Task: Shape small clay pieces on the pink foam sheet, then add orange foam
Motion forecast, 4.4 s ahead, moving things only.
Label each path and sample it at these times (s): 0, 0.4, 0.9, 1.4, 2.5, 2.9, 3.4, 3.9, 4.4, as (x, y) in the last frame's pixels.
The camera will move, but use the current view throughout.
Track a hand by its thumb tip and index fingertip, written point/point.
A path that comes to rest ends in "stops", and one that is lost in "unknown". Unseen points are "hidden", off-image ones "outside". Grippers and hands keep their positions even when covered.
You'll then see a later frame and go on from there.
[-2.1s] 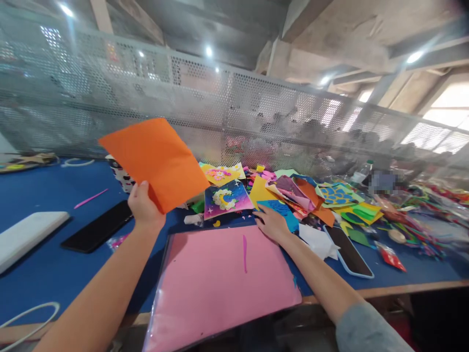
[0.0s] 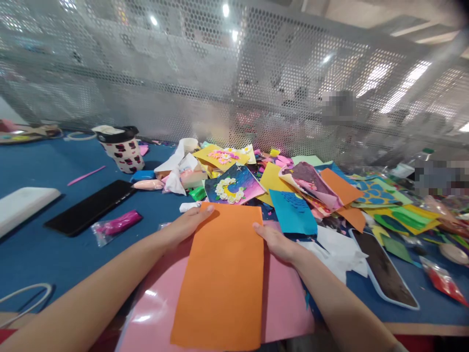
orange foam sheet: (223, 272) (219, 277) (223, 276) (227, 273) (230, 221) (233, 203) (231, 192) (237, 205) (231, 228)
left hand: (219, 206)/(222, 219) (223, 210)/(226, 225) (224, 210)/(227, 224) (221, 206)/(225, 221) (221, 210)/(223, 218) (221, 209)/(221, 213) (219, 206)/(218, 209) (225, 222)/(225, 223) (225, 219)/(226, 219)
right hand: (252, 222)/(235, 232) (252, 219)/(238, 227) (255, 213)/(239, 225) (254, 214)/(240, 225) (250, 221)/(240, 227) (244, 233)/(244, 248) (242, 234)/(245, 249) (250, 223)/(239, 224) (253, 218)/(242, 227)

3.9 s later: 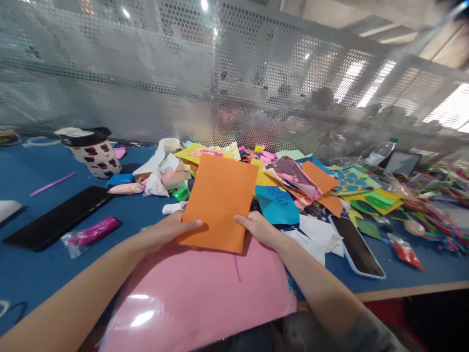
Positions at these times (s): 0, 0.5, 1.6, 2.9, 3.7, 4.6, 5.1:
orange foam sheet: (219, 202) (212, 225) (210, 222) (210, 221) (212, 222) (214, 222) (195, 257)
plain yellow sheet: (263, 175) (263, 175) (263, 175) (287, 157) (308, 150) (269, 170) (269, 185)
teal patterned sheet: (277, 204) (277, 204) (283, 199) (329, 173) (339, 184) (322, 209) (322, 209)
stack of colored craft sheets: (295, 177) (295, 177) (295, 177) (273, 166) (283, 152) (309, 173) (310, 176)
right hand: (231, 218)/(223, 221) (234, 213)/(226, 223) (251, 207)/(245, 205) (289, 182)/(284, 175) (297, 172)/(299, 171) (263, 189)/(262, 185) (233, 212)/(231, 223)

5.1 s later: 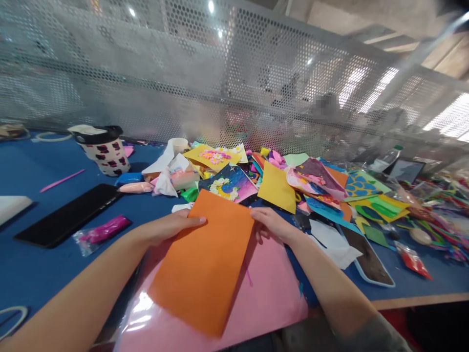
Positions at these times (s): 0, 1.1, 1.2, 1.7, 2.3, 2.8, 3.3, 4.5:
orange foam sheet: (205, 259) (209, 253) (210, 255) (203, 268) stops
left hand: (211, 221)/(216, 224) (231, 289)/(238, 250) (233, 295)/(243, 260) (234, 293)/(243, 267) (194, 311)/(206, 267) (176, 313)/(170, 265) (163, 305)/(163, 273) (198, 233)/(204, 234)
right hand: (246, 215)/(242, 225) (248, 227)/(241, 211) (249, 218)/(242, 204) (215, 291)/(203, 245) (230, 275)/(222, 246) (234, 276)/(236, 239) (236, 272)/(237, 241) (240, 268)/(235, 244)

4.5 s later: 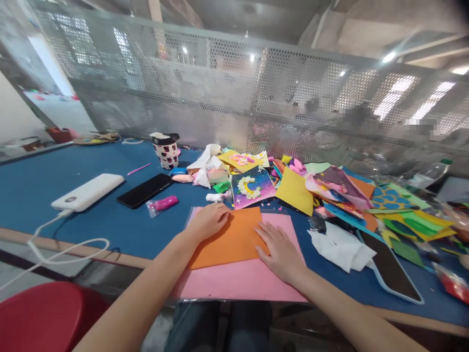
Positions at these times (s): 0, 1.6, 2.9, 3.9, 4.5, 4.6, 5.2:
blue clay: (179, 171) hidden (242, 197) (250, 200) stops
right hand: (257, 246)/(254, 229) (237, 225)/(238, 224) (247, 201)/(248, 206) (249, 200)/(254, 200) (250, 200)/(255, 200) (250, 201)/(255, 200) (247, 200)/(251, 204)

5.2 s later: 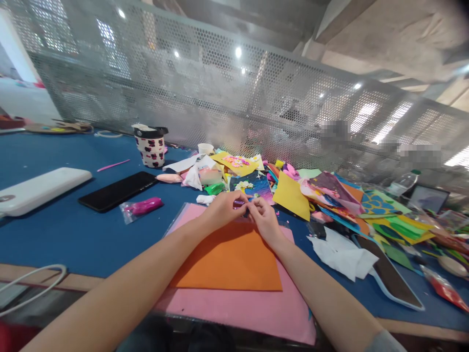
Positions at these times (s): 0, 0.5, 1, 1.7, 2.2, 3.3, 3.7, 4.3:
blue clay: (247, 204) (248, 205) (249, 205) (254, 206) (252, 203) (243, 209) (241, 207) (245, 221)
left hand: (250, 206)/(248, 207) (248, 207)/(249, 207) (248, 205)/(248, 207) (250, 214)/(245, 221) (251, 212)/(243, 219) (245, 214)/(244, 206) (240, 206)/(238, 201) (239, 218)/(240, 213)
right hand: (247, 202)/(250, 208) (248, 204)/(253, 211) (250, 204)/(250, 210) (255, 208)/(257, 216) (250, 206)/(257, 219) (250, 209)/(249, 209) (244, 214)/(238, 201) (241, 229)/(243, 227)

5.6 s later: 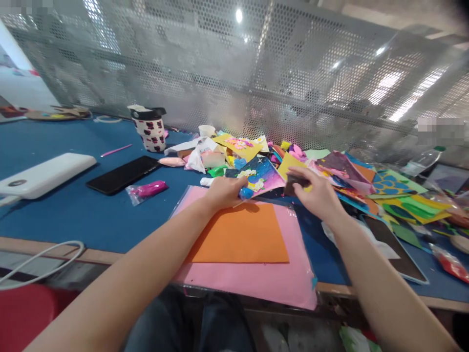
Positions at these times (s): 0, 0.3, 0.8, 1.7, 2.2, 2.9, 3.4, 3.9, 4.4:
blue clay: (246, 193) (241, 187) (247, 190) (257, 198) (289, 169) (265, 189) (248, 186) (292, 190) (263, 186)
plastic packet of dark clay: (296, 182) (256, 181) (253, 184) (245, 182) (227, 169) (237, 176) (242, 180) (235, 176) (245, 192)
left hand: (246, 195)/(244, 188) (254, 189)/(252, 175) (252, 195)/(253, 180) (243, 182)/(246, 174) (228, 174)/(229, 160) (236, 182)/(239, 170) (239, 185)/(243, 173) (236, 181)/(239, 169) (253, 199)/(255, 182)
right hand: (293, 185)/(285, 171) (255, 182)/(260, 170) (261, 185)/(262, 188) (246, 202)/(250, 203) (294, 170)/(291, 162) (262, 187)/(261, 176) (258, 184)/(257, 186) (286, 176)/(290, 176) (254, 193)/(258, 198)

